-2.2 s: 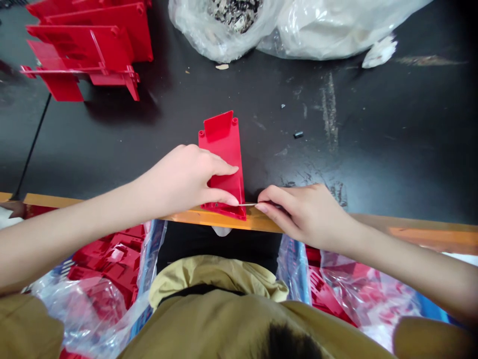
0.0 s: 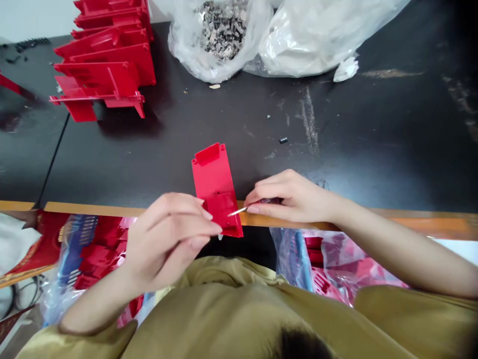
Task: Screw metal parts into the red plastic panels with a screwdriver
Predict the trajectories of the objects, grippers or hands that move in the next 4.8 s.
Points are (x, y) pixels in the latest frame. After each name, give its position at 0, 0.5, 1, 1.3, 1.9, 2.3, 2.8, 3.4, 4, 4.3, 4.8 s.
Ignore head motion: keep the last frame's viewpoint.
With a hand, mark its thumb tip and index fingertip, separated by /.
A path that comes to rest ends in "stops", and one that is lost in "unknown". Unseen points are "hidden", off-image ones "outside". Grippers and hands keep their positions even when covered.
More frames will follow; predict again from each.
red plastic panel: (216, 191) (216, 192) (217, 190) (218, 192) (212, 162) (213, 158) (215, 157) stops
blue and red screwdriver: (266, 201) (267, 216) (270, 216) (278, 211) (273, 171) (262, 170) (263, 174) stops
left hand: (208, 229)/(221, 232) (227, 225)/(233, 193) (232, 224)/(234, 192) (228, 244)/(231, 186) (230, 202)/(222, 161) (229, 184)/(235, 150) (233, 182)/(236, 158) (236, 181)/(236, 162) (235, 183)/(241, 156) (230, 167)/(241, 136) (228, 182)/(241, 150)
right hand: (252, 209)/(250, 210) (253, 221)/(253, 221) (254, 216)/(257, 219) (263, 213)/(265, 216) (258, 174)/(260, 179) (248, 175)/(251, 183) (251, 173)/(256, 183) (250, 175)/(260, 183) (247, 177)/(258, 186) (247, 173)/(261, 184) (250, 177)/(258, 186)

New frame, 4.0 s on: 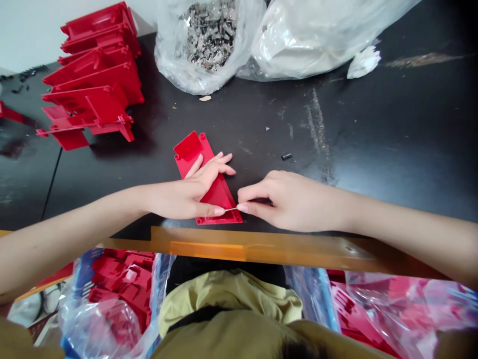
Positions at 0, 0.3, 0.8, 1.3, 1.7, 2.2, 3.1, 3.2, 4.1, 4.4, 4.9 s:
blue and red screwdriver: (260, 202) (261, 203) (258, 202) (251, 208) (251, 210) (254, 207) (257, 201) (257, 204) (252, 206) stops
left hand: (228, 215)/(236, 178) (222, 198)/(234, 157) (220, 214)/(235, 174) (225, 218)/(236, 169) (228, 215)/(238, 170) (231, 211)/(234, 163) (226, 199)/(235, 156) (225, 201)/(235, 156) (227, 202)/(240, 161) (232, 212)/(241, 164) (231, 210)/(240, 170)

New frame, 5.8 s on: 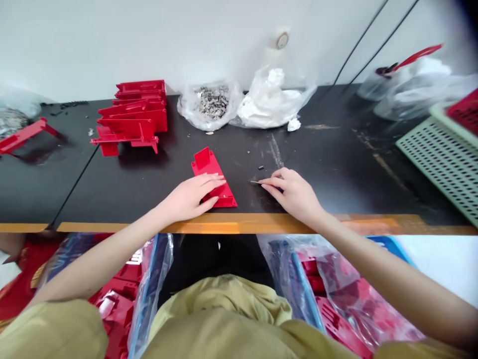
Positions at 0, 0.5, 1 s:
red plastic panel: (213, 182) (215, 186) (245, 243)
left hand: (218, 202)/(225, 187) (228, 207)/(229, 203) (248, 273)/(247, 277)
right hand: (267, 183)/(261, 182) (245, 205)/(238, 198) (253, 241)/(248, 220)

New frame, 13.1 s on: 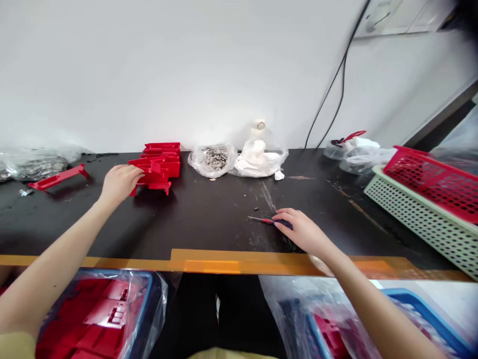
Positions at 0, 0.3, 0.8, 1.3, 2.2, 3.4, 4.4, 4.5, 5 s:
red plastic panel: (149, 171) (109, 145) (206, 225) (209, 222) (204, 204) (161, 190) (165, 193) stops
red plastic panel: hidden hidden (71, 219) (71, 219) (82, 235) hidden (216, 246) (221, 238) (217, 218)
left hand: (142, 173)/(143, 174) (105, 156)/(98, 148) (202, 201)/(198, 206) (197, 208)/(198, 206) (48, 240)/(67, 241) unknown
right hand: (277, 221)/(273, 221) (272, 215)/(269, 213) (239, 198)/(237, 198) (211, 203)/(212, 199) (207, 191)/(210, 187) (172, 188)/(171, 187) (222, 212)/(224, 216) (224, 206)/(226, 211) (219, 174)/(220, 177)

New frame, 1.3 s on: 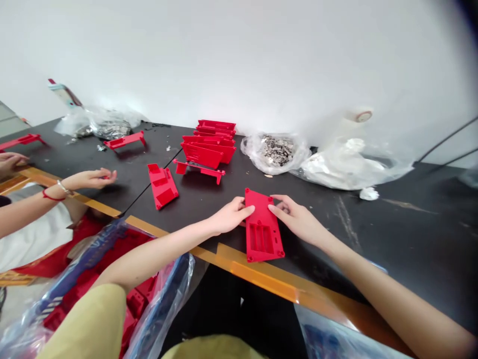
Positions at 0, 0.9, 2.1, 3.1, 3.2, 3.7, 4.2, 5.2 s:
red plastic panel: (262, 225) (257, 201) (213, 175) (222, 181) (222, 181) (222, 177) (207, 171) (213, 170)
red plastic panel: (163, 185) (148, 209) hidden (273, 260) (278, 251) (275, 226) (275, 226) (272, 237)
left hand: (254, 207)/(252, 204) (123, 207)/(135, 208) unknown
right hand: (270, 206)/(268, 200) (265, 188)/(267, 184) (224, 175)/(223, 173) (289, 224)/(285, 226) (291, 216)/(289, 220) (286, 171)/(283, 175) (278, 153)/(280, 153) (276, 164)/(278, 162)

